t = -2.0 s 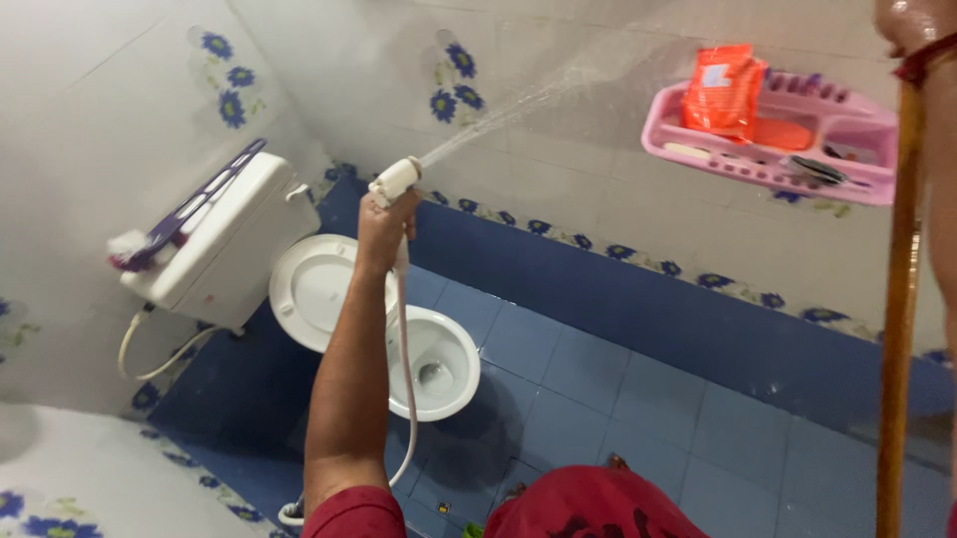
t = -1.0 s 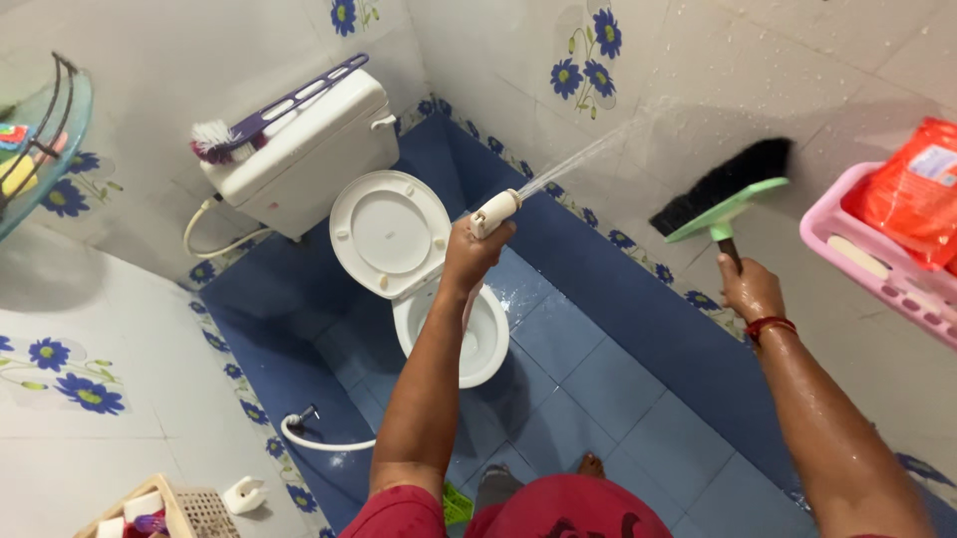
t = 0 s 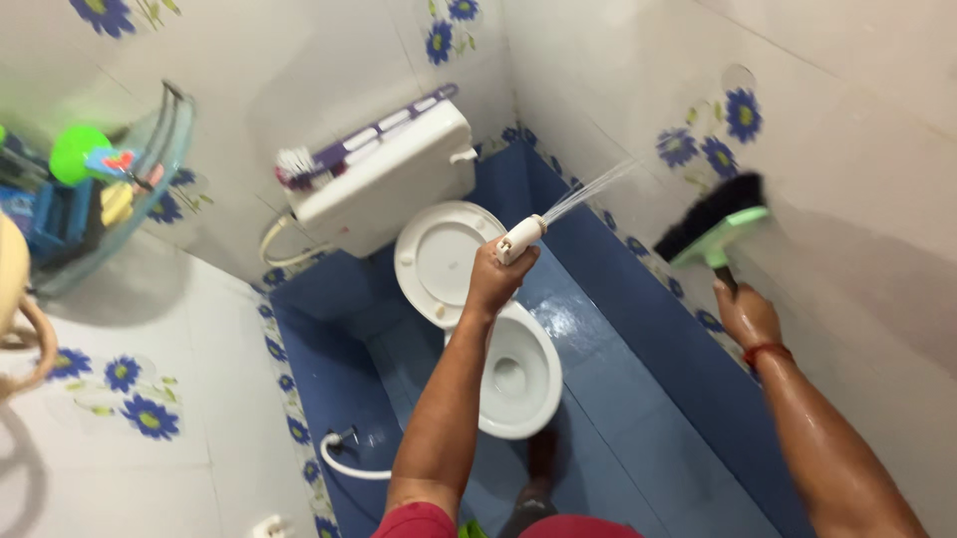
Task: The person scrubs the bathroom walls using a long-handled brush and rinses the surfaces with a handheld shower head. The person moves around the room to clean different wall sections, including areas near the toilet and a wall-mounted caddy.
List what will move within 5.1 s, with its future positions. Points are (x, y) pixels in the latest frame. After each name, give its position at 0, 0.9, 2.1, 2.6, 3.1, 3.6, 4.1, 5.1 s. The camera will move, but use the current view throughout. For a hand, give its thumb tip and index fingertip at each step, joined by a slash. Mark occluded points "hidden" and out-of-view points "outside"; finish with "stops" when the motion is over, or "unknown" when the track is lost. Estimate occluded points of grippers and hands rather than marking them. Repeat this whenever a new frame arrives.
white handheld sprayer with hose: (520, 239) (495, 167) (691, 381) (757, 473) outside outside outside (496, 392)
long-handled green brush with black bristles: (715, 233) (606, 90) (823, 274) outside outside outside outside (746, 212)
left hand: (535, 250)/(535, 248) (511, 178)/(510, 173) (708, 408)/(706, 399) (780, 512)/(760, 485) outside outside outside (521, 414)/(517, 397)
right hand: (716, 284)/(725, 301) (604, 145)/(614, 163) (821, 342)/(823, 356) outside outside outside outside (748, 281)/(761, 295)

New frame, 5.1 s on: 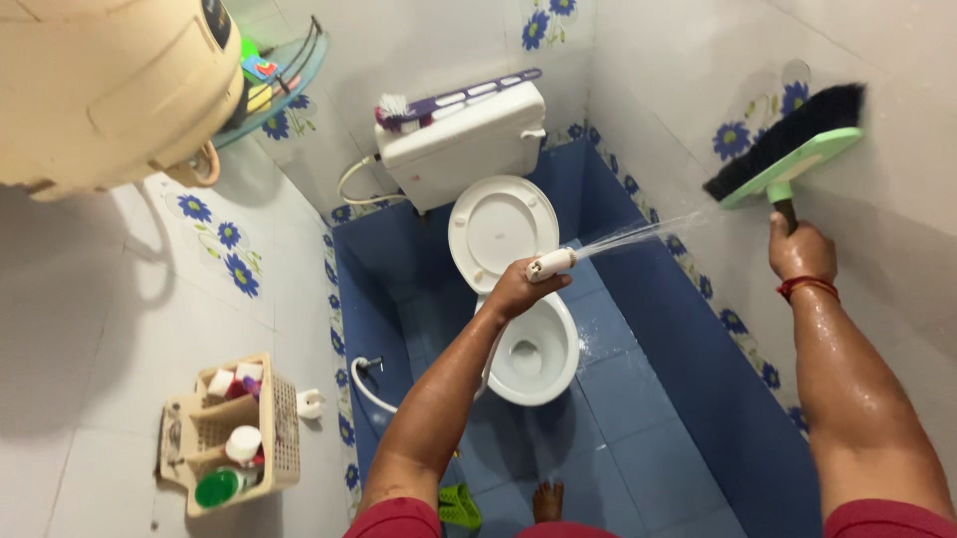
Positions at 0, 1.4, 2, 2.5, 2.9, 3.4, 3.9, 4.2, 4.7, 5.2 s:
white handheld sprayer with hose: (550, 265) (433, 198) (518, 111) (506, 99) (496, 72) (494, 57) (512, 50) (520, 28) (509, 24) outside
long-handled green brush with black bristles: (783, 161) (616, 145) (715, 106) (708, 37) outside outside (693, 32) outside outside outside
left hand: (569, 281)/(566, 274) (450, 197)/(444, 207) (543, 118)/(541, 122) (530, 103)/(528, 114) (520, 74)/(517, 86) (517, 56)/(514, 68) (535, 52)/(532, 66) (539, 39)/(538, 51) (528, 33)/(527, 39) (539, 3)/(538, 14)
right hand: (776, 220)/(785, 240) (619, 183)/(631, 196) (693, 155)/(697, 179) (686, 94)/(689, 121) (646, 27)/(652, 51) outside/(631, 25) (670, 64)/(673, 84) outside outside outside

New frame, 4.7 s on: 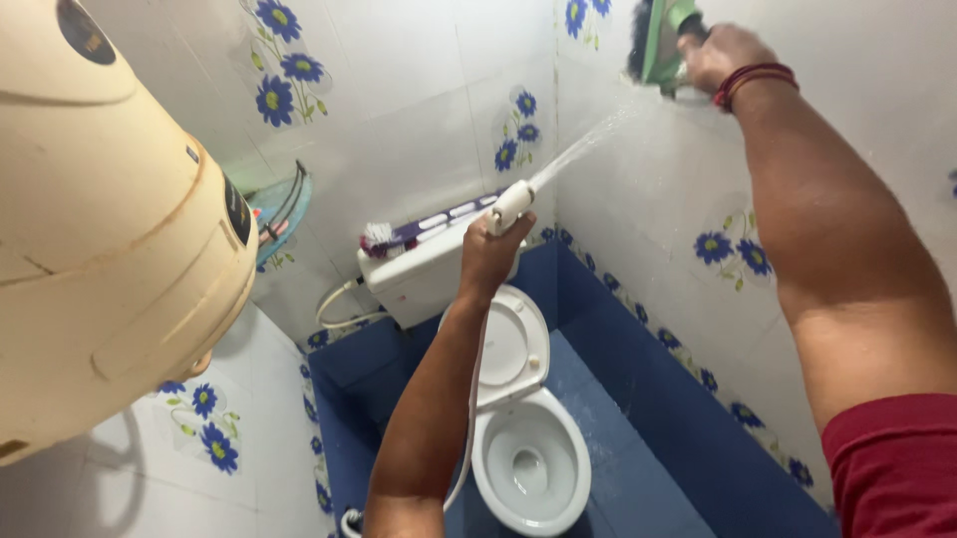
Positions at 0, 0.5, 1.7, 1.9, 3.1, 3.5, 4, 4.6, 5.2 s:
white handheld sprayer with hose: (510, 206) (518, 180) (541, 150) (549, 145) (560, 117) (563, 117) (559, 128) (577, 127) (588, 132)
long-handled green brush with black bristles: (661, 39) (675, 36) (696, 18) (670, 7) (655, 15) (655, 5) (623, 11) (662, 17) (717, 20)
left hand: (531, 216)/(528, 217) (539, 187)/(536, 193) (562, 160)/(558, 166) (568, 156)/(563, 162) (581, 129)/(572, 130) (583, 131)/(574, 135) (579, 135)/(571, 142) (594, 139)/(586, 146) (607, 139)/(597, 148)
right hand: (682, 40)/(707, 63) (713, 23)/(747, 63) (730, 16)/(767, 54) (696, 13)/(734, 42) (698, 39)/(730, 54) (698, 28)/(739, 48) (678, 49)/(712, 59) (713, 53)/(752, 72) (780, 53)/(828, 67)

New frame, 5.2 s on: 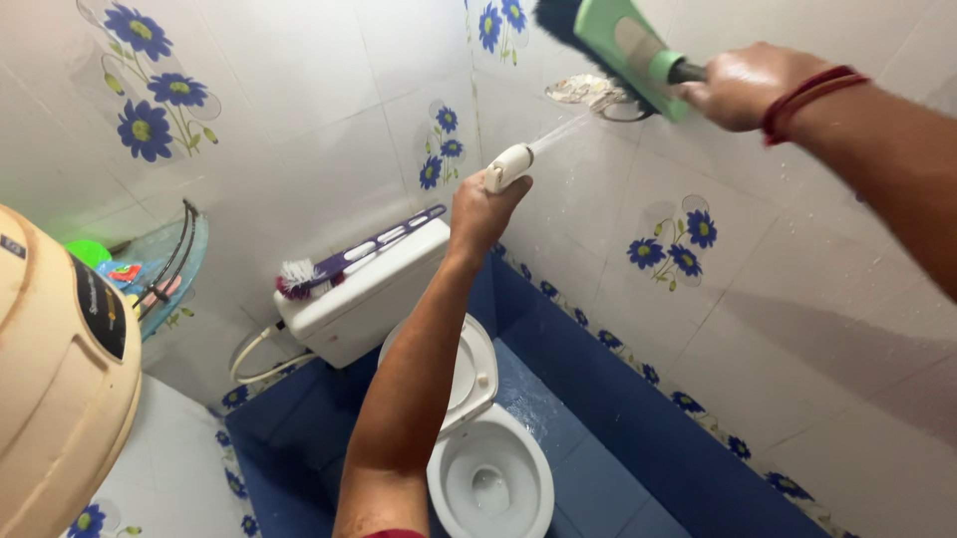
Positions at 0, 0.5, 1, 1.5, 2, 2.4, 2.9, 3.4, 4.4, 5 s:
white handheld sprayer with hose: (508, 167) (524, 170) (523, 176) (505, 156) (498, 167) (498, 167) (496, 159) (472, 156) (485, 162) (496, 158)
long-handled green brush with black bristles: (621, 48) (612, 63) (586, 74) (599, 26) (563, 36) (551, 33) (553, 41) (537, 36) (585, 46) (595, 50)
left hand: (529, 175)/(520, 182) (544, 177)/(536, 169) (543, 183)/(534, 178) (527, 176)/(517, 177) (519, 181)/(510, 186) (517, 179)/(509, 186) (517, 171)/(509, 176) (494, 161)/(487, 161) (504, 172)/(495, 177) (516, 168)/(508, 169)
right hand: (683, 80)/(726, 91) (676, 90)/(710, 94) (645, 105)/(676, 105) (634, 51)/(668, 60) (584, 57)/(620, 79) (585, 37)/(618, 57) (587, 65)/(624, 91) (580, 67)/(618, 89) (607, 50)/(646, 84) (626, 72)/(666, 97)

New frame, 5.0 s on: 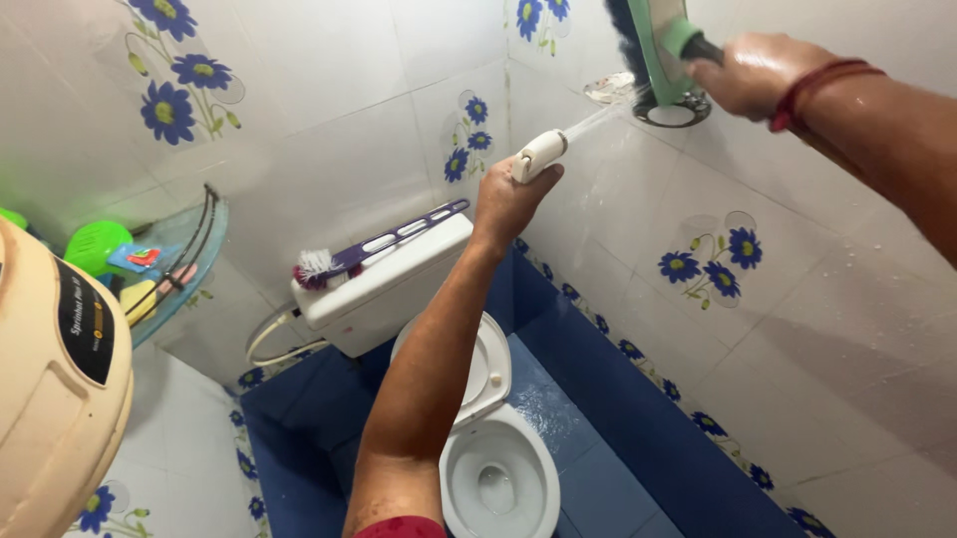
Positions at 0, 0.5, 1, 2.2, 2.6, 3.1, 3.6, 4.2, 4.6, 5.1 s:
white handheld sprayer with hose: (538, 155) (564, 151) (554, 163) (561, 204) (540, 192) (550, 189) (539, 181) (518, 189) stops
long-handled green brush with black bristles: (659, 42) (671, 19) (663, 26) (698, 210) (598, 132) (638, 149) (658, 172) (612, 120) (632, 135) (632, 144)
left hand: (559, 168)/(550, 168) (582, 167)/(574, 158) (577, 178)/(569, 183) (584, 213)/(578, 217) (561, 200)/(555, 201) (571, 197)/(565, 201) (561, 191)/(554, 197) (541, 195)/(535, 201) stops
right hand: (693, 69)/(735, 99) (695, 43)/(733, 78) (693, 48)/(730, 75) (692, 250)/(687, 281) (611, 172)/(615, 198) (641, 193)/(643, 214) (652, 207)/(652, 226) (581, 127)/(582, 131) (594, 122)/(600, 107) (593, 130)/(595, 115)

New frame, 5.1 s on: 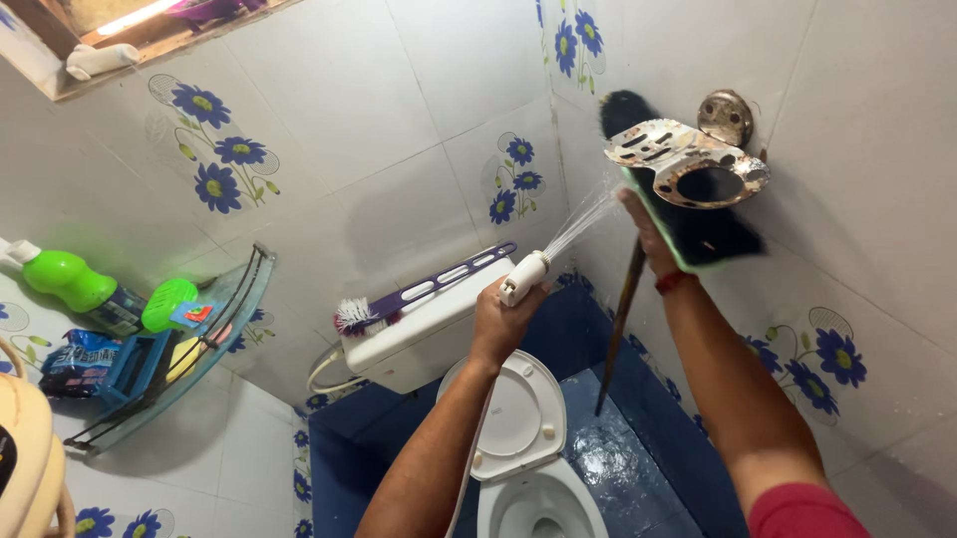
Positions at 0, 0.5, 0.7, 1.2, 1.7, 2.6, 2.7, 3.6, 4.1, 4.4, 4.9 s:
white handheld sprayer with hose: (523, 278) (528, 273) (527, 275) (527, 273) (528, 276) (531, 283) (530, 288) (533, 358) (501, 346) (502, 340) (561, 381)
long-handled green brush with black bristles: (673, 212) (696, 221) (643, 175) (675, 204) (703, 217) (613, 137) (613, 141) (752, 386) (751, 386) (751, 379) (739, 382)
left hand: (546, 285)/(542, 290) (551, 279)/(547, 282) (550, 283)/(546, 283) (552, 282)/(548, 287) (554, 285)/(549, 288) (557, 293)/(554, 289) (556, 294)/(553, 291) (560, 376)/(552, 364) (529, 367)/(523, 359) (526, 358)/(517, 339) (589, 401)/(580, 383)
right hand: (622, 198)/(627, 177) (646, 199)/(646, 186) (619, 168)/(617, 162) (628, 195)/(631, 181) (648, 207)/(656, 189) (599, 162)/(604, 149) (601, 162)/(609, 144) (700, 385)/(712, 365) (698, 391)/(709, 387) (700, 384)/(711, 392) (692, 384)/(701, 386)

